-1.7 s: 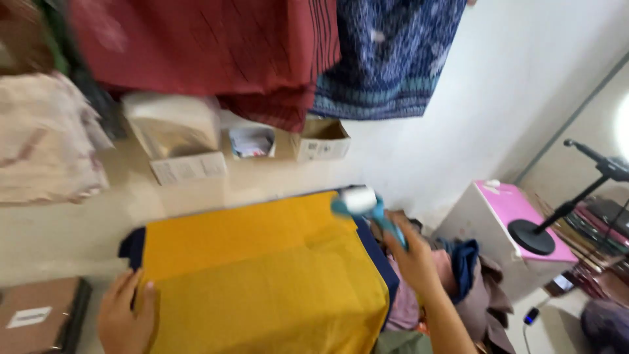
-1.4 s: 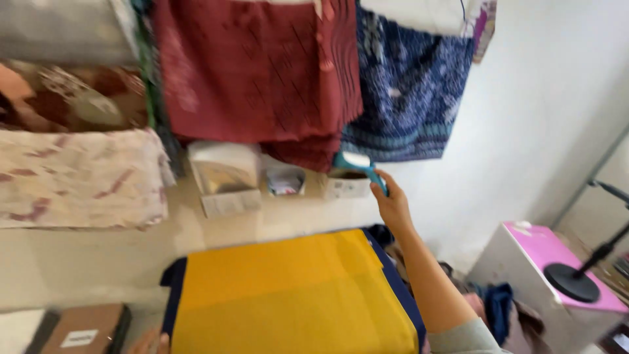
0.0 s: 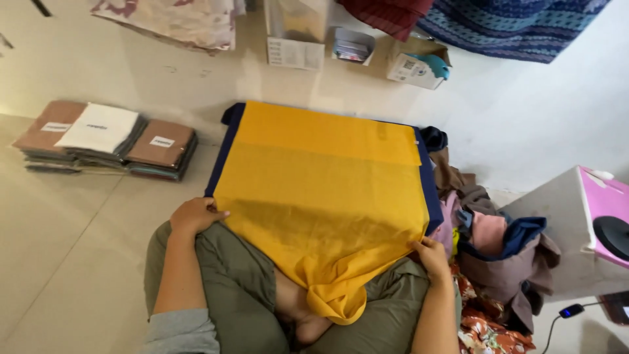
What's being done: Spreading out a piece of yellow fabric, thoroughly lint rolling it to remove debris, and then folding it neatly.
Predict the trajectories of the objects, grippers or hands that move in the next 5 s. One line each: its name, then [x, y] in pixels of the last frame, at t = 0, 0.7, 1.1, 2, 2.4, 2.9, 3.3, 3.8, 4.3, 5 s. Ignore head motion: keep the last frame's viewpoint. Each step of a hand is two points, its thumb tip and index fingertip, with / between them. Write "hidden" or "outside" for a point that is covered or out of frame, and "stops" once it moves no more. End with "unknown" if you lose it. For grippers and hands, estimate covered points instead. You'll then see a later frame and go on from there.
yellow fabric: [322, 197] [335, 187] [330, 162] [324, 172] [321, 176] [323, 181] [321, 184] [324, 184] [330, 176] [330, 169]
left hand: [225, 214]/[216, 215] [218, 139]/[221, 144] [242, 75]/[242, 80] [251, 109]/[229, 98] [209, 180]/[203, 185] [222, 203]/[209, 223] [221, 205]/[214, 220] [220, 203]/[213, 220] [220, 192]/[204, 207] [277, 160]/[269, 146]
right hand: [412, 242]/[413, 238] [472, 194]/[469, 193] [460, 119]/[455, 120] [422, 139]/[430, 140] [439, 226]/[442, 227] [429, 232]/[438, 233] [428, 235]/[437, 232] [428, 235]/[439, 229] [434, 226]/[441, 219] [408, 170]/[421, 157]

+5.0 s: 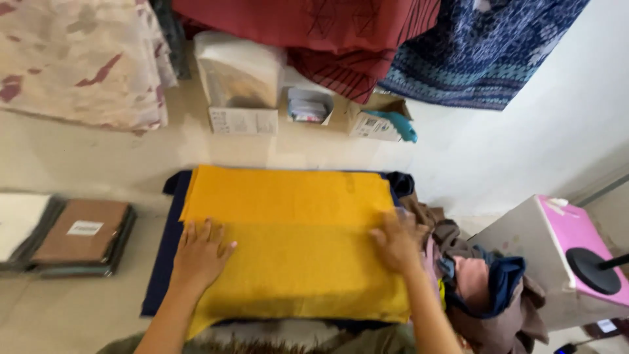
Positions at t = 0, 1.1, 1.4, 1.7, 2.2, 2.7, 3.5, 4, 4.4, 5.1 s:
teal-handled lint roller: [395, 121] [395, 121] [391, 104] [293, 254] [202, 200] [272, 303] [261, 226] [303, 240] [287, 185] [328, 228]
left hand: [233, 245]/[221, 227] [187, 202]/[184, 189] [137, 232]/[140, 223] [122, 240]/[127, 229] [127, 237]/[133, 229] [195, 242]/[190, 227] [217, 250]/[204, 229] [218, 253]/[206, 231] stops
right hand: [374, 230]/[384, 212] [409, 111]/[404, 121] [398, 128]/[409, 105] [323, 289]/[323, 265] [213, 222]/[210, 202] [289, 349]/[289, 321] [268, 260]/[270, 235] [307, 278]/[313, 251] [294, 207]/[298, 187] [332, 260]/[339, 237]

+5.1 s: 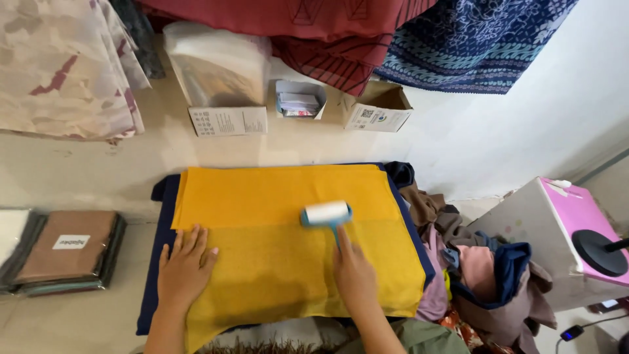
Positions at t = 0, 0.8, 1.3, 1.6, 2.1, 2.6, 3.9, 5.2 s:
teal-handled lint roller: [329, 218] [374, 282] [345, 172] [379, 250] [385, 195] [406, 235] [402, 119] [402, 119]
left hand: [215, 251]/[202, 230] [216, 254]/[203, 232] [214, 254]/[199, 233] [215, 255]/[202, 233] [216, 259]/[201, 235] [214, 261]/[200, 234] [163, 276]/[159, 288] [155, 273]/[167, 274]
right hand: [335, 251]/[341, 227] [390, 330]/[394, 300] [350, 191]/[355, 173] [385, 299]/[393, 273] [388, 224]/[395, 203] [412, 274]/[419, 248] [507, 280]/[518, 286] [432, 249]/[424, 250]

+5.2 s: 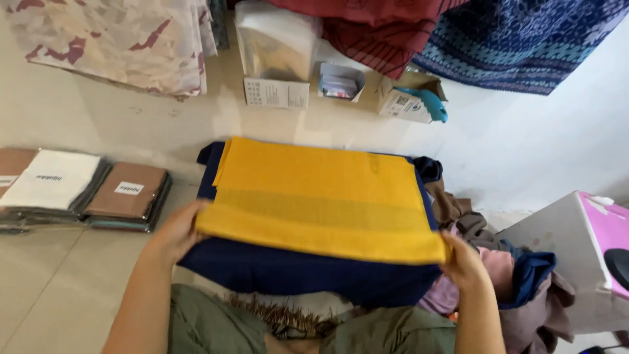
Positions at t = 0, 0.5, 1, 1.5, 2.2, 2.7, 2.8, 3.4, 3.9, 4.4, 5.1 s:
yellow fabric: [320, 205] [321, 157] [312, 194] [318, 195] stops
teal-handled lint roller: [427, 99] [427, 99] [427, 99] [427, 99] [427, 99] [440, 62] [419, 88] [244, 211] [421, 218] [288, 230] [429, 235]
left hand: [205, 204]/[212, 208] [184, 138]/[194, 140] [206, 227]/[200, 234] [271, 223]/[268, 199] [235, 213]/[227, 193] [203, 197]/[204, 186] [198, 191]/[202, 180] [205, 197]/[216, 180] [259, 218]/[256, 198] [253, 213]/[253, 198] [255, 219]/[253, 201]
right hand: [447, 231]/[439, 232] [462, 157]/[461, 158] [421, 231]/[425, 233] [318, 231]/[320, 206] [446, 156]/[442, 164] [438, 105]/[448, 82] [419, 140]/[429, 116] [283, 203]/[254, 202] [464, 224]/[433, 210] [329, 222]/[302, 218] [475, 244]/[442, 229]

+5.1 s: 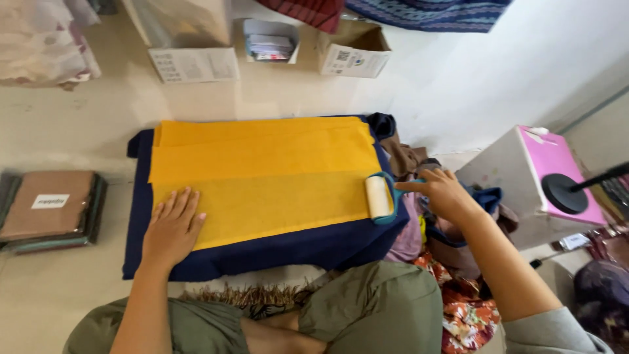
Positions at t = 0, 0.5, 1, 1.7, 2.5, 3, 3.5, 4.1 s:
yellow fabric: [265, 180] [265, 180] [265, 180] [265, 181] [261, 165] [262, 154] [267, 149] [269, 266]
teal-handled lint roller: [387, 196] [415, 104] [369, 50] stops
left hand: [202, 215]/[196, 195] [199, 219]/[190, 194] [188, 232]/[189, 224] [153, 241]/[153, 240] [140, 204]/[137, 204] [164, 139]/[156, 133] [166, 128]/[158, 128] [100, 261]/[90, 257]
right hand: [430, 197]/[398, 187] [442, 139]/[441, 107] [385, 61]/[386, 45] [344, 226]/[340, 208] [393, 173]/[388, 173] [361, 127]/[364, 128] [356, 122]/[361, 127] [412, 209]/[413, 206]

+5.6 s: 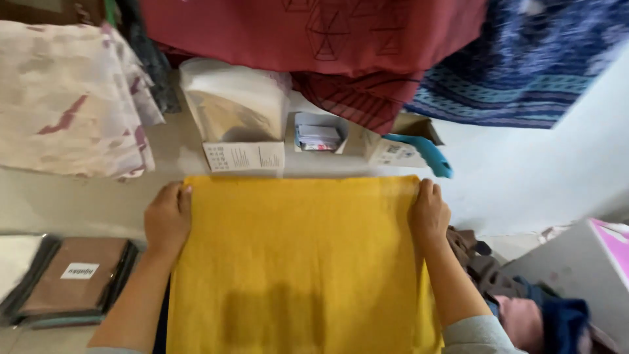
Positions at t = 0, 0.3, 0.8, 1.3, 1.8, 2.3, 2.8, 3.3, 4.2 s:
yellow fabric: [300, 267] [299, 270] [302, 286] [307, 326] [310, 353] outside [316, 317] stops
left hand: [187, 189]/[183, 191] [205, 213]/[200, 211] [150, 259]/[139, 269] outside outside outside [241, 308]/[230, 275] [242, 275]/[231, 249] [220, 252]/[215, 230]
right hand: [422, 197]/[424, 192] [398, 200]/[403, 204] [443, 248]/[444, 248] [454, 345]/[456, 346] [453, 346]/[464, 348] [453, 345]/[457, 344] outside/[294, 321] [347, 295]/[347, 262] [453, 137]/[450, 142]

